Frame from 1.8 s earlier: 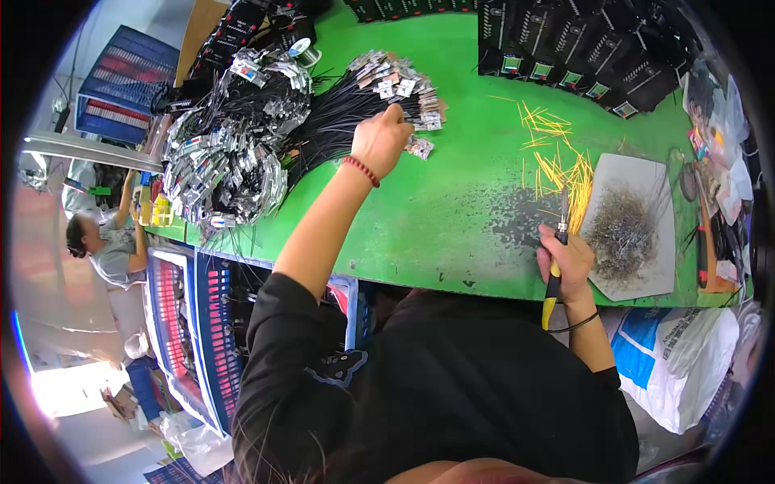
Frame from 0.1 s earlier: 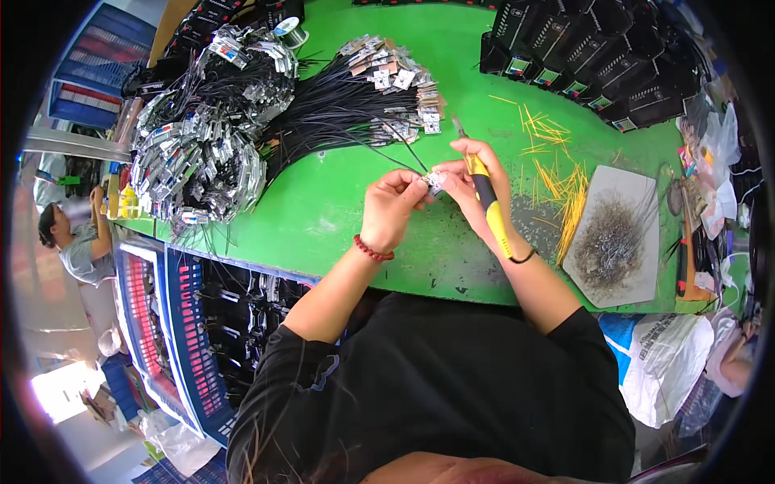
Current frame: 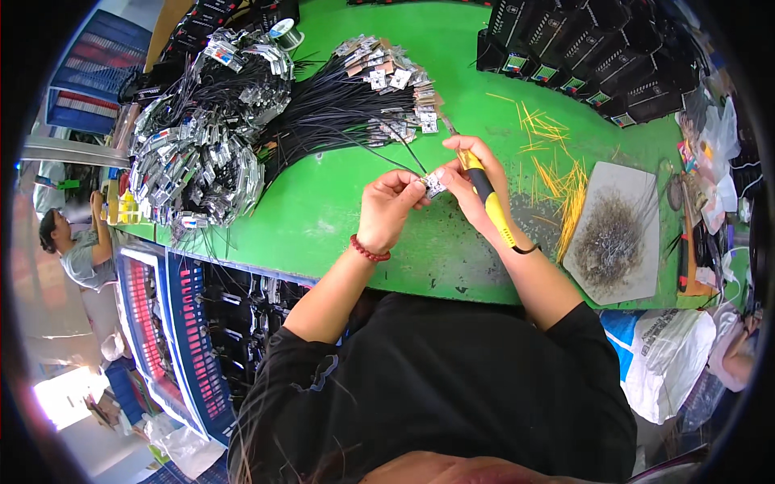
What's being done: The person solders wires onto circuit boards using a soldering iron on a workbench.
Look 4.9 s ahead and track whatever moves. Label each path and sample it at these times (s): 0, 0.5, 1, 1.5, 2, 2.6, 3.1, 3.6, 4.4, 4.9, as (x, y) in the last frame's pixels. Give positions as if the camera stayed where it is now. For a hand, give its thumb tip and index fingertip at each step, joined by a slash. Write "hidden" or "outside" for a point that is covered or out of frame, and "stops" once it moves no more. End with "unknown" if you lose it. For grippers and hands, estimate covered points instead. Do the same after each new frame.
yellow and black soldering iron: (480, 183) (478, 182) (474, 184) (469, 193) (475, 189) (482, 196) (490, 206) (493, 206) (470, 220) (480, 222)
small square circuit board with black wire: (434, 183) (436, 189) (424, 179) (429, 180) (437, 178) (439, 192) (443, 198) (451, 192) (437, 206) (440, 215)
small square circuit board with black wire: (431, 185) (433, 192) (421, 182) (426, 182) (435, 181) (435, 195) (438, 201) (447, 194) (435, 208) (436, 216)
left hand: (420, 183)/(421, 185) (422, 191)/(424, 189) (433, 200)/(419, 175) (432, 198)/(421, 177) (434, 195)/(428, 174) (429, 209)/(424, 183) (447, 222)/(431, 206) (426, 188)/(433, 187) (440, 221)/(449, 214) (444, 220)/(459, 214)
right hand: (439, 172)/(447, 147) (439, 173)/(448, 153) (433, 175)/(445, 150) (432, 181)/(445, 155) (439, 180)/(457, 151) (441, 192)/(458, 157) (442, 205)/(458, 167) (438, 215)/(460, 177) (445, 231)/(436, 214) (445, 226)/(445, 211)

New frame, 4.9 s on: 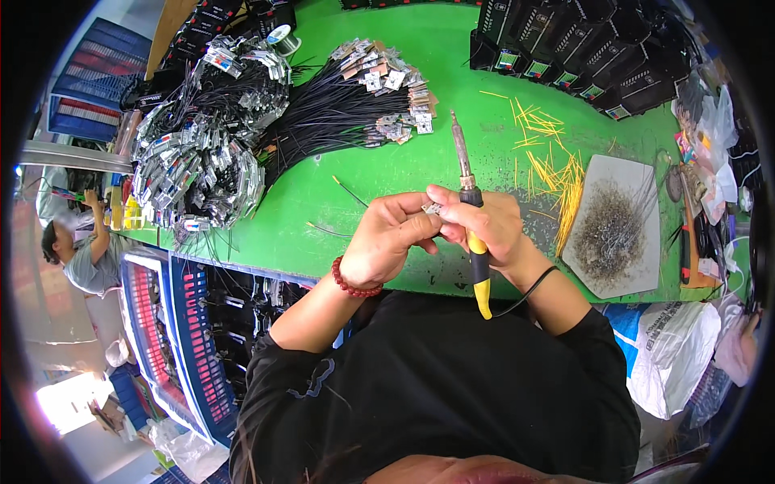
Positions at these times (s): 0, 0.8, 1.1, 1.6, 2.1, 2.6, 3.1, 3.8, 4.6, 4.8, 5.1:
yellow and black soldering iron: (473, 215) (482, 192) (482, 192) (496, 184) (560, 220) (562, 230) (550, 257) (541, 265) (492, 229) (550, 242) (601, 268)
small square circuit board with black wire: (434, 209) (441, 189) (444, 184) (457, 172) (513, 220) (515, 228) (502, 238) (494, 307) (468, 221) stops
small square circuit board with black wire: (430, 211) (438, 190) (440, 186) (444, 187) hidden hidden hidden hidden hidden hidden hidden
left hand: (438, 214)/(453, 208) (435, 192)/(453, 191) (437, 190)/(452, 186) (441, 193)/(453, 183) (357, 49)/(349, 37) (509, 227)/(520, 217) (467, 236)/(488, 223) (444, 316)/(450, 302) (342, 217)/(345, 194) (115, 253)/(112, 239) (496, 208)/(507, 199)
right hand: (439, 221)/(438, 205) (443, 202)/(453, 180) (448, 194)/(450, 169) (471, 165)/(472, 150) (521, 212)/(536, 185) (519, 221)/(540, 198) (500, 259)/(524, 218) (493, 304)/(517, 262) (475, 218)/(475, 201) (528, 220)/(533, 207) (589, 247)/(595, 232)

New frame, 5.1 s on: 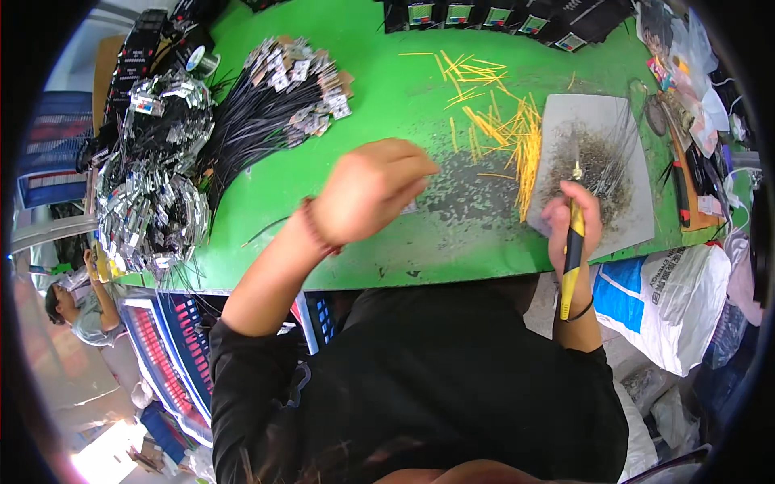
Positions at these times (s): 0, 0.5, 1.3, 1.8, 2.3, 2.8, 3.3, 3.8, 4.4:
yellow and black soldering iron: (575, 227) (568, 227) (665, 234) (637, 272) (632, 263) (636, 264) (629, 257) (491, 231) (485, 232)
short yellow wire: hidden hidden hidden (390, 165) (380, 185) (374, 198) (389, 212) (400, 210) hidden
left hand: (424, 184)/(433, 170) (439, 78)/(437, 56) (413, 123)/(405, 121) (388, 170)/(387, 160) (374, 190)/(373, 185) (365, 204)/(363, 200) (385, 216)/(381, 214) (393, 212)/(389, 212) (393, 212)/(390, 211)
right hand: (556, 205)/(561, 185) (545, 223)/(550, 203) (683, 247)/(667, 185) (628, 256)/(632, 251) (625, 247)/(628, 245) (627, 251)/(631, 247) (613, 243)/(616, 234) (465, 228)/(474, 215) (460, 228)/(467, 216)

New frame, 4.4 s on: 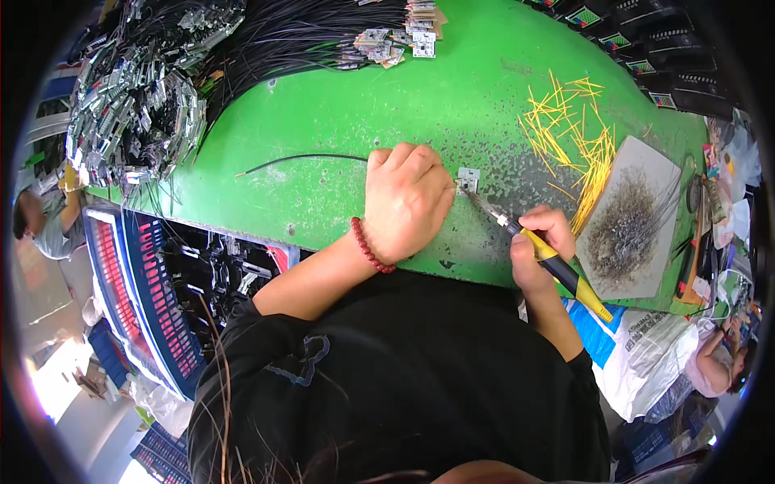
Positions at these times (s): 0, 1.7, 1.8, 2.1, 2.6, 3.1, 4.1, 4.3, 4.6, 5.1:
left hand: (445, 187)/(444, 186) (443, 186)/(440, 188) (443, 186)/(440, 188) (442, 186)/(439, 189) (440, 187)/(438, 186) (438, 204)/(440, 202) (438, 207)/(439, 201) (438, 208)/(439, 202) (443, 200)/(444, 196) (448, 186)/(447, 187)

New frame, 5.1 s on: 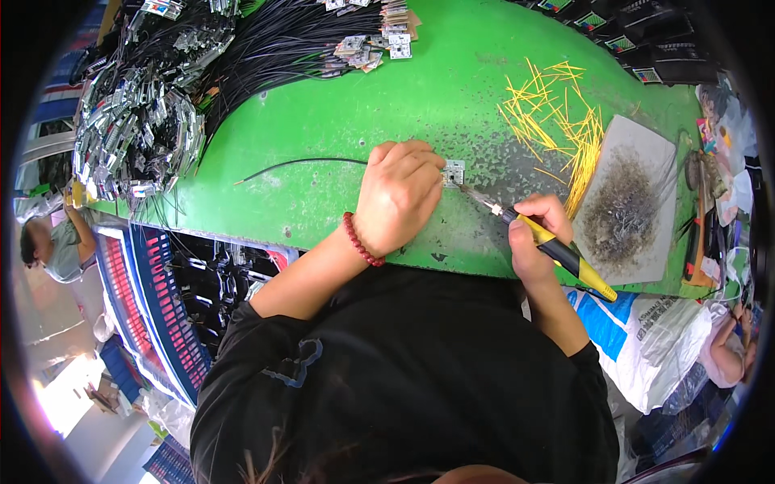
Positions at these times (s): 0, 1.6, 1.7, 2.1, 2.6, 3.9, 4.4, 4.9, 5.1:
yellow and black soldering iron: (540, 235) (614, 256) (615, 255) (622, 256) (603, 253) (536, 240) (545, 241) (549, 217) (555, 222)
short yellow wire: hidden (556, 178) (556, 178) (557, 183) (436, 187) (435, 188) (428, 190) (421, 192) (421, 192)
left hand: (435, 180)/(434, 181) (472, 171)/(479, 163) (489, 173)/(495, 165) (545, 174)/(548, 170) (430, 187)/(431, 184) (430, 188)/(427, 189) (424, 187)/(422, 187) (234, 150)/(224, 148) (191, 156)/(184, 152)
right hand: (511, 220)/(521, 211) (609, 244)/(617, 236) (610, 242)/(617, 235) (618, 244)/(623, 237) (593, 242)/(597, 232) (508, 228)/(520, 217) (520, 231)/(531, 214) (528, 203)/(543, 179) (532, 197)/(540, 170)

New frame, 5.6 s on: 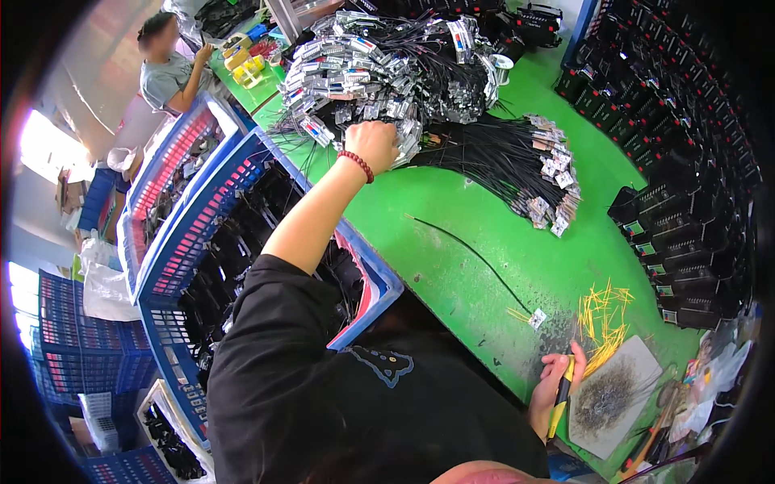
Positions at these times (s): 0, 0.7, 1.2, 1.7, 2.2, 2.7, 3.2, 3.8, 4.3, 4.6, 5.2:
yellow and black soldering iron: (566, 379) (564, 385) (589, 416) (636, 365) (619, 367) (627, 363) (571, 355) (556, 337) (562, 340) (567, 350) (570, 356)
long silver module with black wires: hidden (405, 137) (501, 240) (681, 393) (667, 362) (675, 245) (508, 221) (514, 219) stops
left hand: (393, 147)/(386, 142) (390, 128)/(387, 130) (481, 176)/(484, 166) (628, 316)/(660, 319) (642, 296)/(652, 284) (658, 197)/(664, 181) (496, 195)/(504, 182) (539, 313)/(546, 305) (538, 321)/(542, 317) (536, 319)/(537, 315) (541, 320)/(544, 317)
right hand: (565, 355)/(574, 341) (565, 356)/(573, 342) (588, 395)/(595, 382) (617, 332)/(652, 326) (596, 352)/(616, 350) (619, 348)/(632, 338) (565, 337)/(573, 326) (545, 319)/(557, 304) (550, 326)/(568, 308) (552, 331)/(575, 317) (558, 331)/(577, 321)

